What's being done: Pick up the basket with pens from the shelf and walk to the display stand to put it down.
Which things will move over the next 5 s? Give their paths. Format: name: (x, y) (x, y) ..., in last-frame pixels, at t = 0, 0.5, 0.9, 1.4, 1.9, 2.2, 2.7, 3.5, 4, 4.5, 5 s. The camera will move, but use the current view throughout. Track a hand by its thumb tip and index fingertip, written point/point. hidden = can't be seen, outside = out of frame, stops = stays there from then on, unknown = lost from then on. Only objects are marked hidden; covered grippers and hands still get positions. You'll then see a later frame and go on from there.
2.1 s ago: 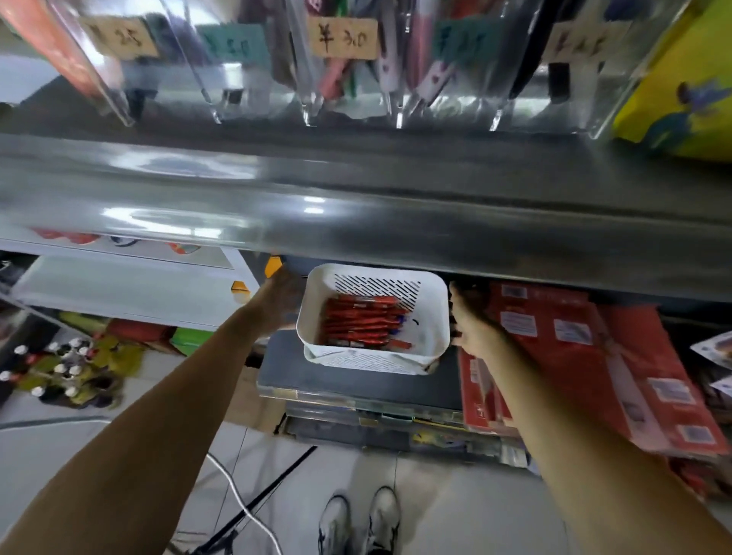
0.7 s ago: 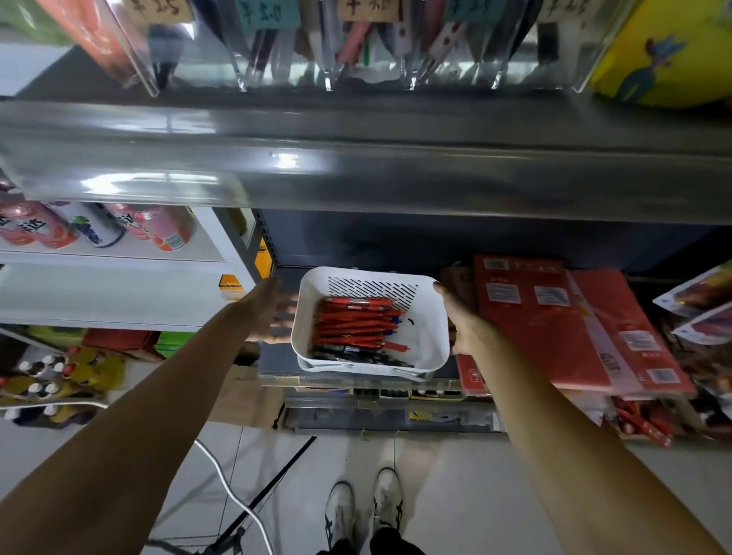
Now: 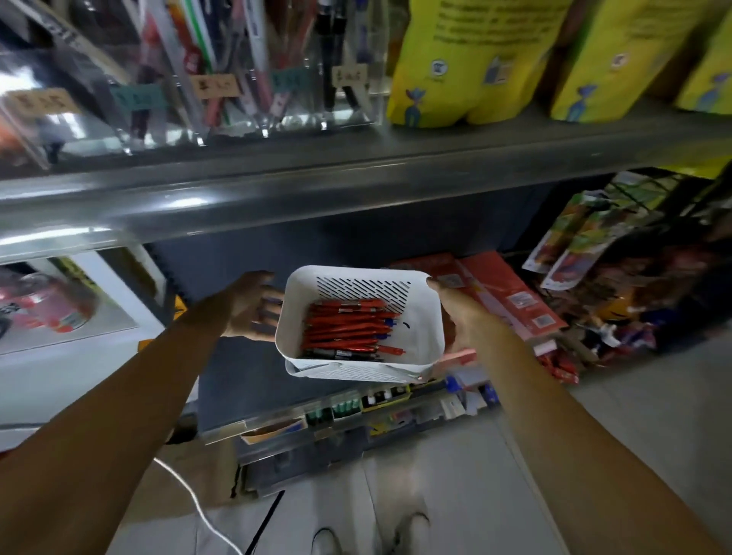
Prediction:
white plastic basket: (360, 323) (488, 348) (662, 433) outside outside outside outside outside outside outside outside
left hand: (278, 278)/(293, 304) (426, 273)/(422, 304) (598, 328)/(583, 361) outside outside outside outside outside outside outside outside
right hand: (424, 273)/(431, 299) (568, 330)/(562, 347) outside outside outside outside outside outside outside outside outside

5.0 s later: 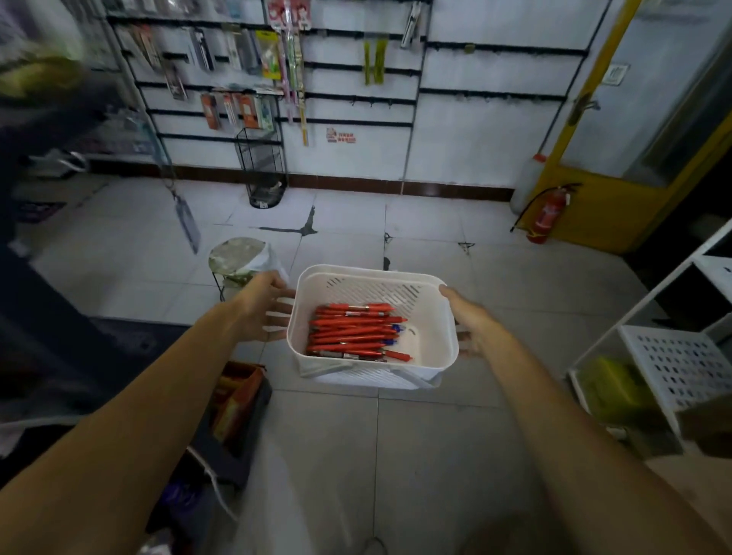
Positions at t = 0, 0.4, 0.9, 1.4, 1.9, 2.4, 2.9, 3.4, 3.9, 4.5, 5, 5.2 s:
white plastic basket: (373, 324) (376, 269) (350, 207) (327, 176) (296, 156) (223, 158) (145, 168) (86, 193) (95, 215) (148, 229) (172, 275) (183, 293)
left hand: (287, 291)/(302, 301) (307, 233)/(321, 243) (293, 173)/(304, 184) (277, 147)/(285, 156) (257, 136)/(261, 139) (182, 140)/(186, 144) (102, 162)/(108, 162) (61, 188)/(59, 184) (104, 208)/(103, 206) (170, 220)/(168, 223) (194, 262)/(192, 264) (206, 281)/(203, 283)
right hand: (435, 286)/(431, 307) (427, 227)/(426, 246) (388, 168)/(387, 181) (353, 140)/(354, 145) (315, 117)/(320, 129) (232, 118)/(242, 133) (146, 128)/(154, 137) (73, 158)/(79, 167) (64, 184)/(71, 193) (108, 199)/(110, 209) (136, 257)/(136, 265) (147, 280)/(150, 286)

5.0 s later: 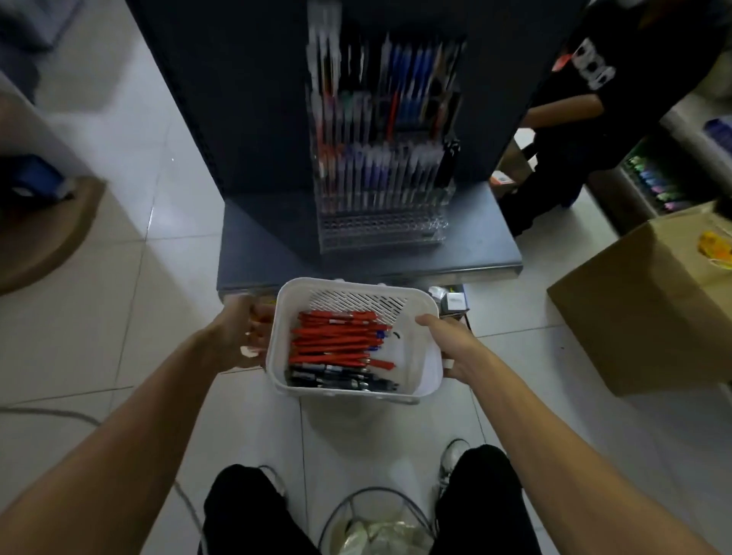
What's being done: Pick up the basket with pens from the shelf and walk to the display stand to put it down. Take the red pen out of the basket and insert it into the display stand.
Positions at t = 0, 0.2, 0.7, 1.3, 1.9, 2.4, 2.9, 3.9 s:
white plastic basket: (355, 340) (359, 360) (363, 379) (367, 394) stops
left hand: (270, 320)/(277, 319) (287, 350)/(293, 348) (314, 377)/(320, 378) (318, 392)/(327, 393) (333, 378)/(335, 387) (308, 321)/(307, 315) (367, 277)/(376, 235) (349, 385)/(355, 358)
right hand: (418, 322)/(422, 327) (409, 337)/(411, 344) (390, 354)/(394, 363) (392, 373)/(395, 378) (389, 371)/(391, 371) (366, 335)/(374, 305) (394, 282)/(409, 242) (360, 373)/(363, 350)

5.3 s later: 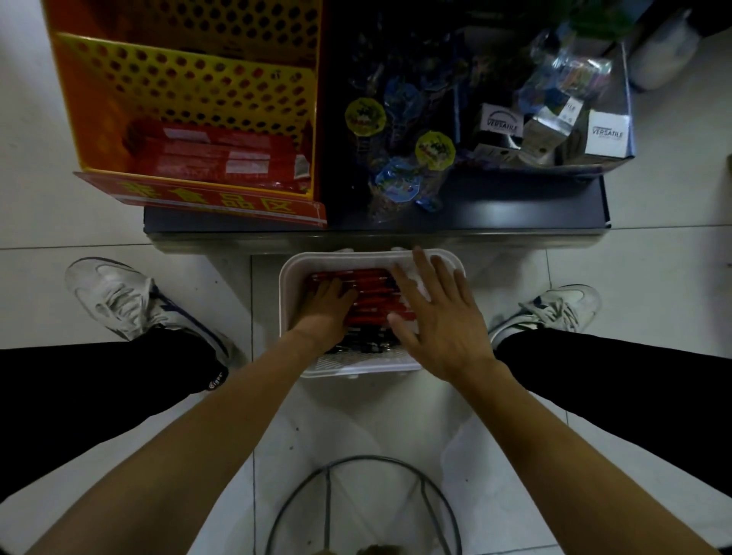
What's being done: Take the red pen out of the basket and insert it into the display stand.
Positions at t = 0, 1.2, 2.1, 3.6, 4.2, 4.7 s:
left hand: (347, 321)/(356, 286) (356, 306)/(363, 276) (371, 308)/(374, 307) unknown
right hand: (393, 312)/(399, 260) (404, 290)/(414, 246) (405, 284)/(410, 239) unknown

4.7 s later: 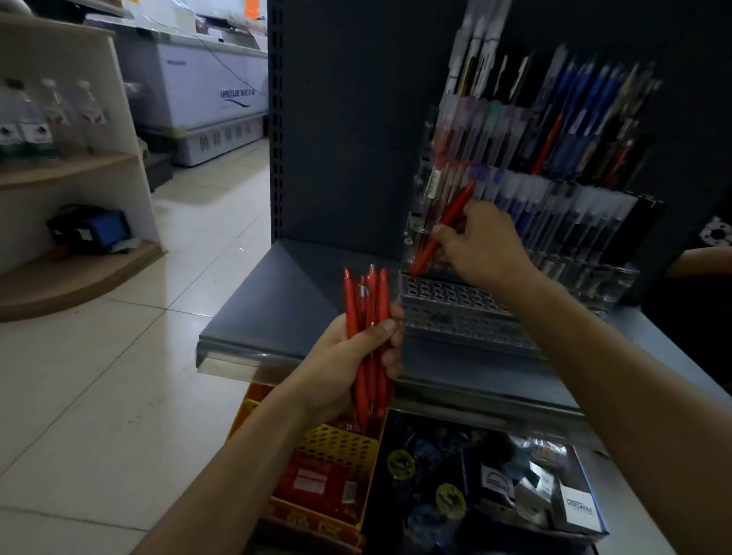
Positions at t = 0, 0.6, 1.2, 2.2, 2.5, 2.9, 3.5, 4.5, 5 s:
bunch of red pens: (368, 343) (380, 343) (387, 368) (371, 360) (374, 357) (371, 353) (391, 355) (371, 353) (376, 344)
red pen: (443, 229) (421, 250) stops
red pen: hidden hidden (409, 364) (491, 230) (456, 240) (427, 246) (428, 253) stops
red pen: hidden hidden hidden hidden hidden hidden (407, 335) (447, 242) (426, 254)
left hand: (398, 325)/(408, 315) (408, 324)/(427, 314) (417, 346)/(441, 337) (406, 330)/(385, 355) (408, 332)/(391, 350) (392, 341)/(383, 343) (410, 331)/(431, 328) (385, 323)/(402, 319) (391, 313)/(408, 309)
right hand: (433, 224)/(441, 234) (412, 260)/(421, 277) (408, 322)/(404, 327) (456, 240)/(445, 257) (432, 253)/(436, 264) (398, 274)/(417, 285) (406, 293)/(409, 312) (460, 221)/(457, 228) (423, 246)/(428, 260)

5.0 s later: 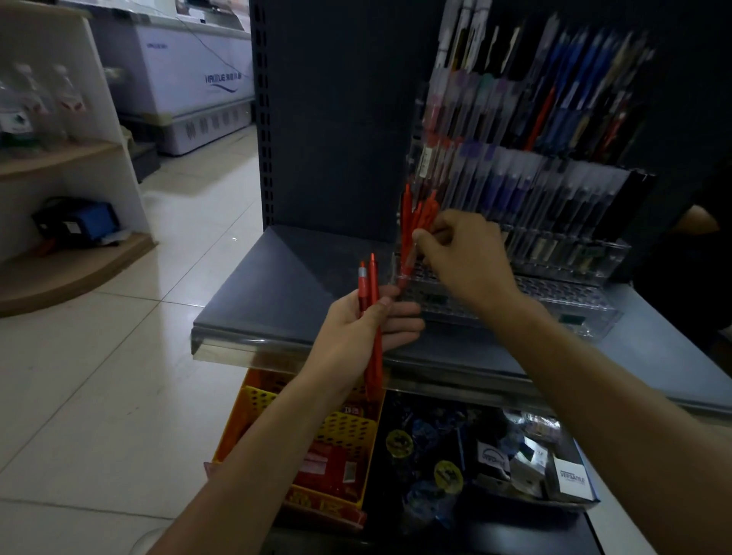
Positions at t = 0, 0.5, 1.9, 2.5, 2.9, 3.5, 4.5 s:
bunch of red pens: (371, 325) (375, 324) (401, 341) hidden hidden hidden hidden
red pen: (419, 235) (413, 242) (417, 250) stops
red pen: hidden hidden (409, 329) (479, 210) (447, 219) (426, 234) (427, 238)
red pen: hidden hidden hidden (397, 346) (396, 333) (410, 323) (450, 237)
left hand: (385, 294)/(402, 290) (391, 293)/(405, 288) (421, 326)/(433, 323) (422, 314)/(433, 320) (417, 305)/(427, 314) (416, 308)/(438, 305) (421, 308)/(440, 307)
right hand: (415, 226)/(420, 240) (418, 206)/(429, 223) (419, 301)/(415, 299) (495, 186)/(497, 193) (453, 200)/(459, 205) (432, 241)/(432, 242) (463, 204)/(458, 210)

